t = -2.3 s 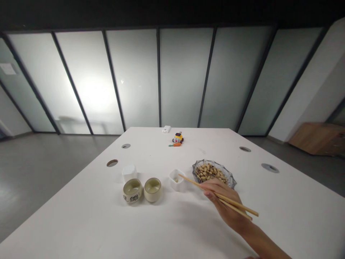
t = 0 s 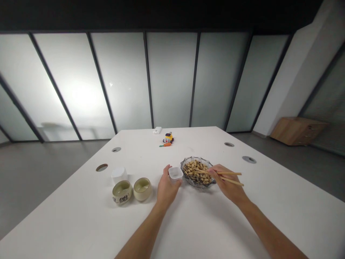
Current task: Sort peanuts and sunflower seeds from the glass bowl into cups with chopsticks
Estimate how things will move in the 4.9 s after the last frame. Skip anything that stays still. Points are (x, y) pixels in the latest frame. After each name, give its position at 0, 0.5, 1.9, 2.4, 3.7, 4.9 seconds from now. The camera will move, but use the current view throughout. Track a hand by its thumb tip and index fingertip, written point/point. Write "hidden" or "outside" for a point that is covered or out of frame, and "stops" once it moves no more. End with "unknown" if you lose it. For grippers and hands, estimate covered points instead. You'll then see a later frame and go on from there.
pair of wooden chopsticks: (217, 175) (228, 173) (221, 174) (220, 175) (224, 173) (219, 172)
left hand: (179, 180)/(170, 165) (180, 184)/(173, 168) (182, 184)/(174, 169) (182, 184)/(176, 170) stops
right hand: (209, 169)/(206, 173) (220, 164)/(214, 168) (210, 167)/(209, 171) (209, 169)/(207, 171) (225, 162)/(215, 165) (217, 162)/(216, 170)

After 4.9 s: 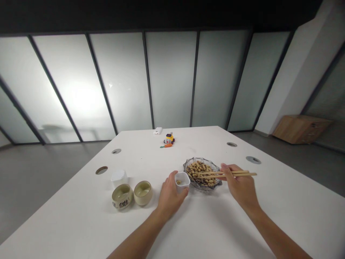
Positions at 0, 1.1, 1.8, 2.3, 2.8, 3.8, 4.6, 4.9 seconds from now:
pair of wooden chopsticks: (223, 175) (226, 174) (223, 177) (226, 175) (222, 176) (229, 173) (223, 178) (236, 173)
right hand: (221, 164)/(220, 172) (221, 167)/(219, 171) (215, 169)/(215, 174) (220, 166)/(220, 172) (214, 171)/(213, 175) (226, 167)/(220, 171) (215, 173)/(211, 174) (231, 165)/(223, 169)

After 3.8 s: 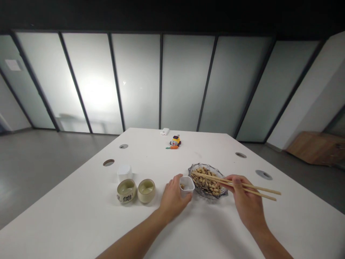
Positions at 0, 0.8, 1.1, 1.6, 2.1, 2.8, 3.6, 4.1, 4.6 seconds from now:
pair of wooden chopsticks: (236, 185) (229, 188) (245, 186) (226, 187) (238, 186) (229, 187) (231, 186) (240, 184) (236, 186)
right hand: (233, 177)/(226, 181) (221, 182)/(217, 183) (239, 177)/(230, 179) (218, 183)/(215, 186) (232, 177)/(226, 181) (221, 182)/(218, 184) (227, 179)/(221, 182) (230, 177)/(228, 178) (227, 179)/(224, 182)

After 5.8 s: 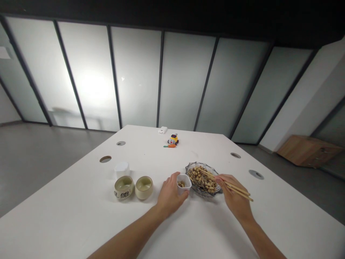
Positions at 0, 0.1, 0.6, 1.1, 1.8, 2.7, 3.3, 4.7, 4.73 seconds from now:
pair of wooden chopsticks: (226, 184) (227, 184) (230, 182) (237, 185) (233, 182) (230, 182) (233, 182) (237, 185) (237, 186)
right hand: (217, 178)/(215, 179) (218, 178)/(215, 180) (225, 176)/(219, 178) (225, 176)/(221, 176) (226, 174)/(221, 176) (222, 175)/(220, 177) (226, 172)/(223, 177) (226, 176)/(222, 177) (225, 176)/(221, 178)

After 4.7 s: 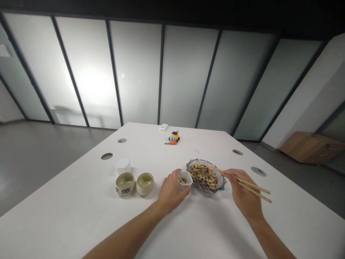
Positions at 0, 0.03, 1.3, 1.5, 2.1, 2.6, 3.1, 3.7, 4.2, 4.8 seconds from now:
pair of wooden chopsticks: (239, 181) (239, 182) (230, 183) (234, 181) (225, 181) (228, 180) stops
right hand: (228, 172)/(223, 174) (227, 173)/(222, 174) (225, 176)/(217, 177) (228, 172)/(220, 175) (218, 176)/(213, 177) (222, 174)/(217, 176) (230, 171)/(222, 175) (226, 171)/(221, 174) (224, 172)/(219, 175) (230, 170)/(223, 174)

